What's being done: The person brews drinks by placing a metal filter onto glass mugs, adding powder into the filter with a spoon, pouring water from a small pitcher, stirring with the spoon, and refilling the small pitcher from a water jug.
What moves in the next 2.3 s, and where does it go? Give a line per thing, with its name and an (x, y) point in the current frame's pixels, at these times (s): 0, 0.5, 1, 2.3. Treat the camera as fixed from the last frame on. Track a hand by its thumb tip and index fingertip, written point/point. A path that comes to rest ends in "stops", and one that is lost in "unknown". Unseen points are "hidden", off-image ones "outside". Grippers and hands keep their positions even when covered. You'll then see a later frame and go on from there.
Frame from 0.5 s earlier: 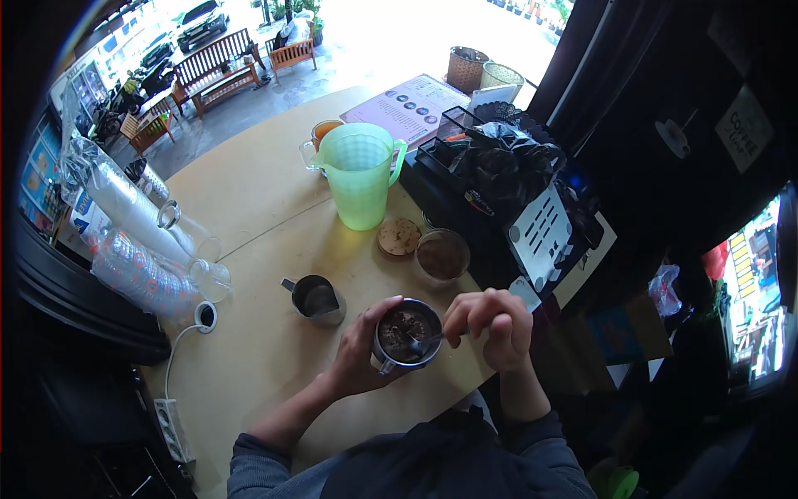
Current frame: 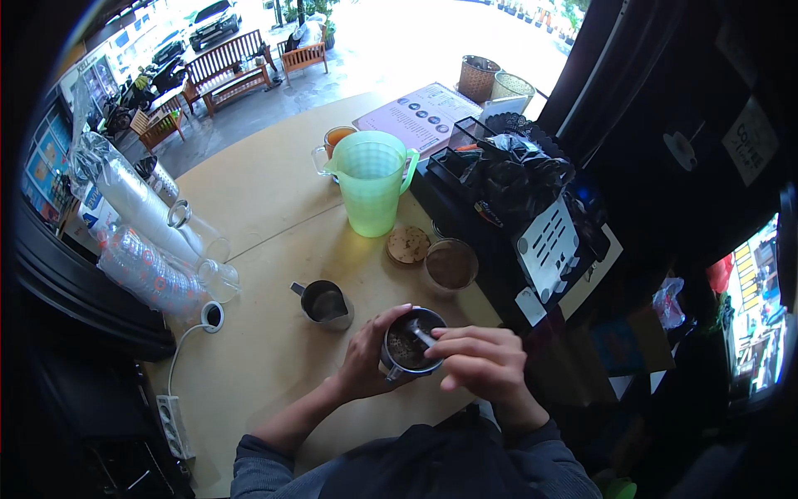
metal spoon: (424, 336) (433, 336) (441, 339) (446, 335)
small steel pitcher: (325, 304) (325, 304) (325, 304) (334, 285)
left hand: (421, 369)/(405, 307) (425, 379)/(404, 303) (277, 296)/(281, 290) (304, 255)/(318, 254)
right hand: (438, 395)/(452, 363) (469, 399)/(458, 362) (513, 377)/(486, 351) (513, 366)/(483, 347)

